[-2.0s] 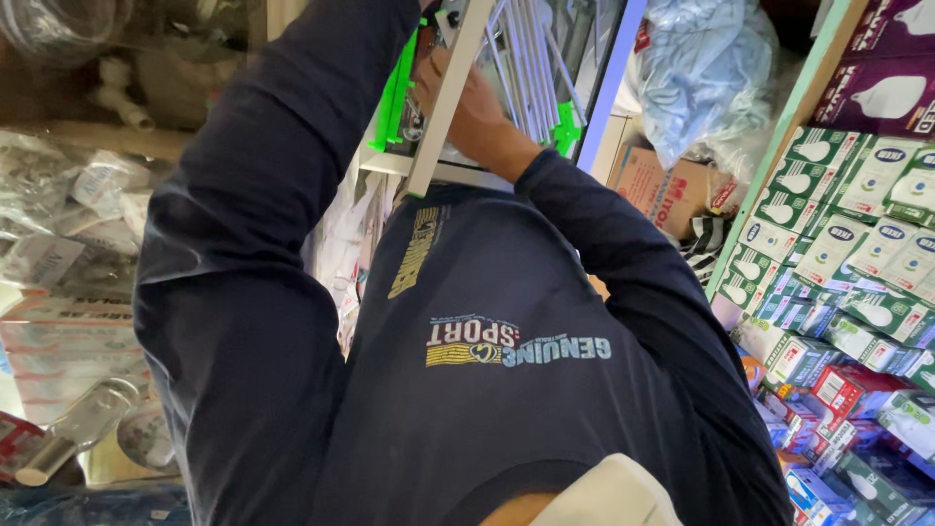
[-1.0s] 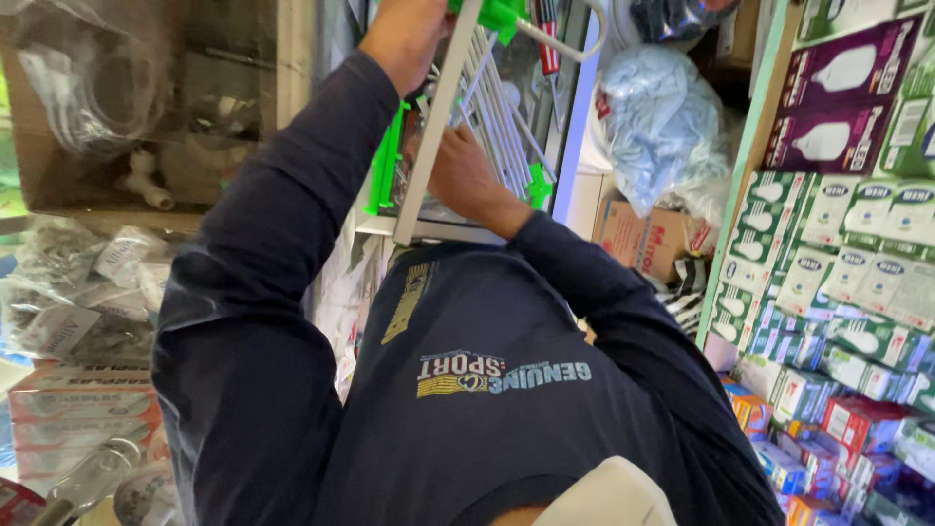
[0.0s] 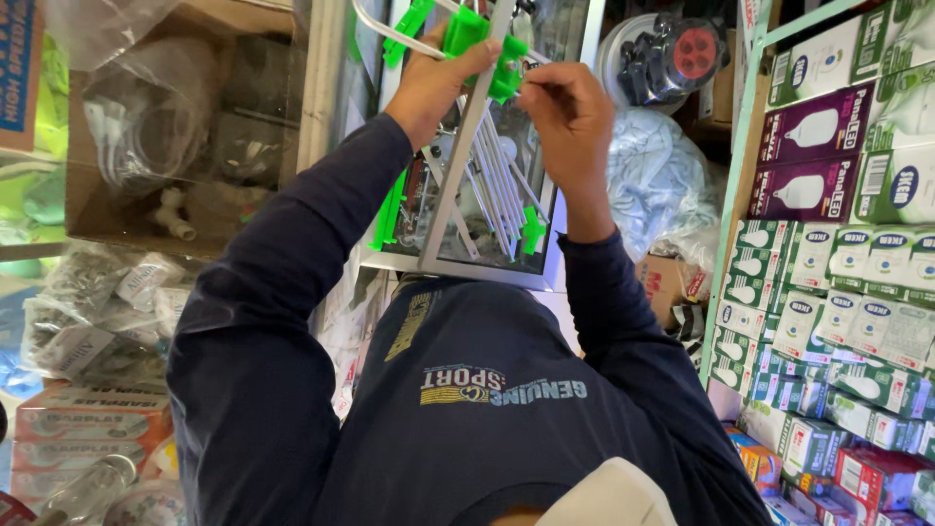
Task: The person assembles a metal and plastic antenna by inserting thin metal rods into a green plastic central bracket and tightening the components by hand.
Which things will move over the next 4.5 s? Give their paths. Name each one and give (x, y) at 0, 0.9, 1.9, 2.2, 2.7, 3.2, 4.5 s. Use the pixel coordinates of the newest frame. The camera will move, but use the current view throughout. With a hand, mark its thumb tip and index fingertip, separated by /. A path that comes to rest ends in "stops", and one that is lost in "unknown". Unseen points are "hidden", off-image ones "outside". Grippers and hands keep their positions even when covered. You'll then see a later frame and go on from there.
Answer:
left hand: (491, 48)/(487, 33) (492, 54)/(486, 40) (493, 62)/(480, 50) (491, 58)/(478, 50) (492, 59)/(477, 45) (491, 58)/(477, 38) (497, 66)/(481, 46)
right hand: (529, 87)/(534, 78) (500, 78)/(505, 69) (505, 83)/(508, 75) (498, 88)/(505, 79) (498, 87)/(502, 79) (502, 90)/(503, 79) (498, 98)/(515, 100)

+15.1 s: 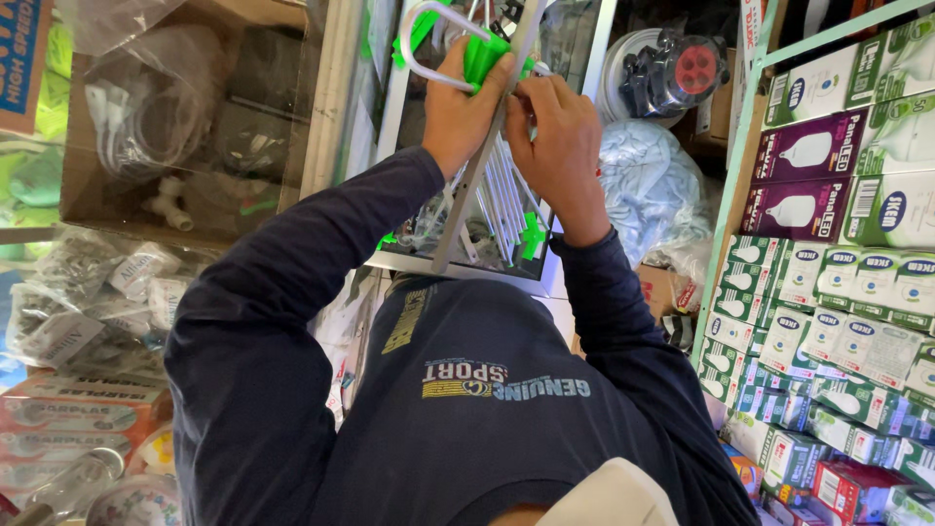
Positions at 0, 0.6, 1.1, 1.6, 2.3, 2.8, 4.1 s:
right hand: (511, 102)/(520, 100) (507, 89)/(515, 91) (504, 88)/(516, 101) (508, 79)/(519, 96) (513, 85)/(521, 94) (513, 101)/(523, 101) (511, 114)/(519, 110)

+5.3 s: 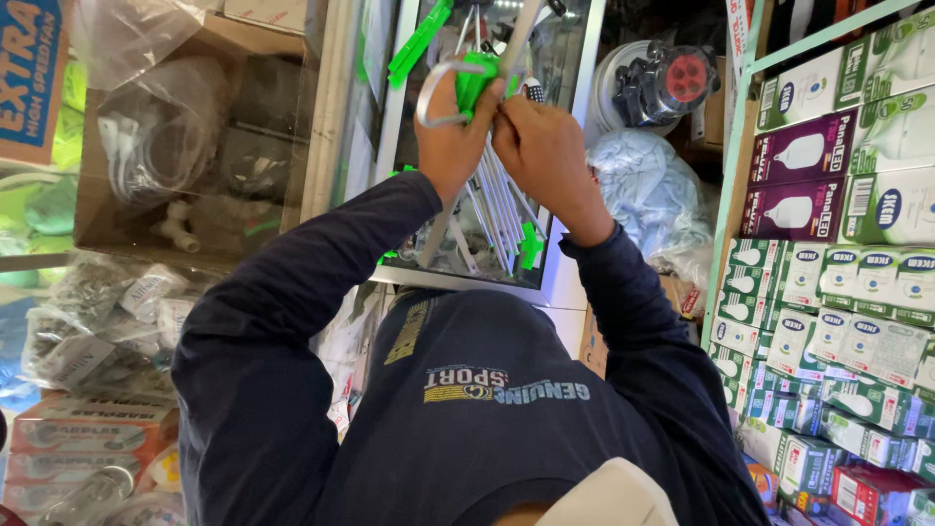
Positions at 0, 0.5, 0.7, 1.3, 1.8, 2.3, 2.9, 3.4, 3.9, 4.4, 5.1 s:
metal antenna boom with green bracket and loop: (494, 85) (495, 84) (493, 85) (494, 84) (502, 95) (525, 76) (514, 73) (492, 81) (499, 77) (485, 84) (498, 102)
left hand: (499, 86)/(485, 78) (498, 84)/(483, 77) (496, 82)/(478, 78) (496, 85)/(484, 72) (488, 84)/(487, 80) (503, 94)/(507, 98) (522, 84)/(499, 86) (482, 95)/(483, 88) (489, 86)/(481, 91) (467, 105)/(465, 121) (481, 115)/(487, 134)
right hand: (503, 116)/(508, 123) (497, 121)/(509, 125) (501, 127)/(508, 126) (516, 110)/(522, 123) (461, 249)/(448, 221) (486, 238)/(490, 226) (475, 231)/(483, 225) (475, 237)/(479, 228) (484, 232)/(487, 223) (490, 214)/(500, 211) (505, 221)/(518, 213)

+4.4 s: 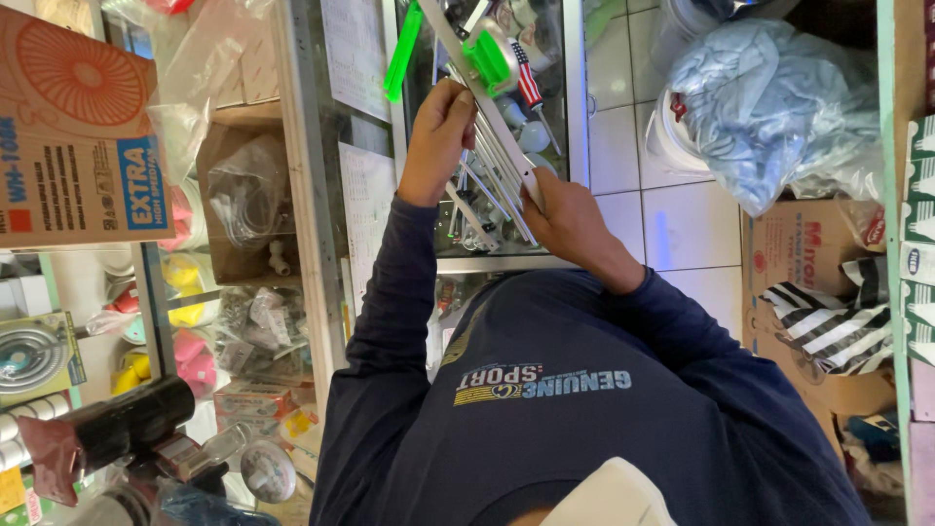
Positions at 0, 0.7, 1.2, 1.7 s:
metal antenna boom with green bracket and loop: (476, 67) (492, 79) (504, 110) (501, 107)
left hand: (467, 94)/(471, 109) (472, 101)/(486, 116) (489, 133)/(500, 152) (488, 136)/(500, 144)
right hand: (520, 192)/(533, 186) (544, 194)/(557, 181) (566, 209)/(574, 193) (562, 205)/(567, 192)

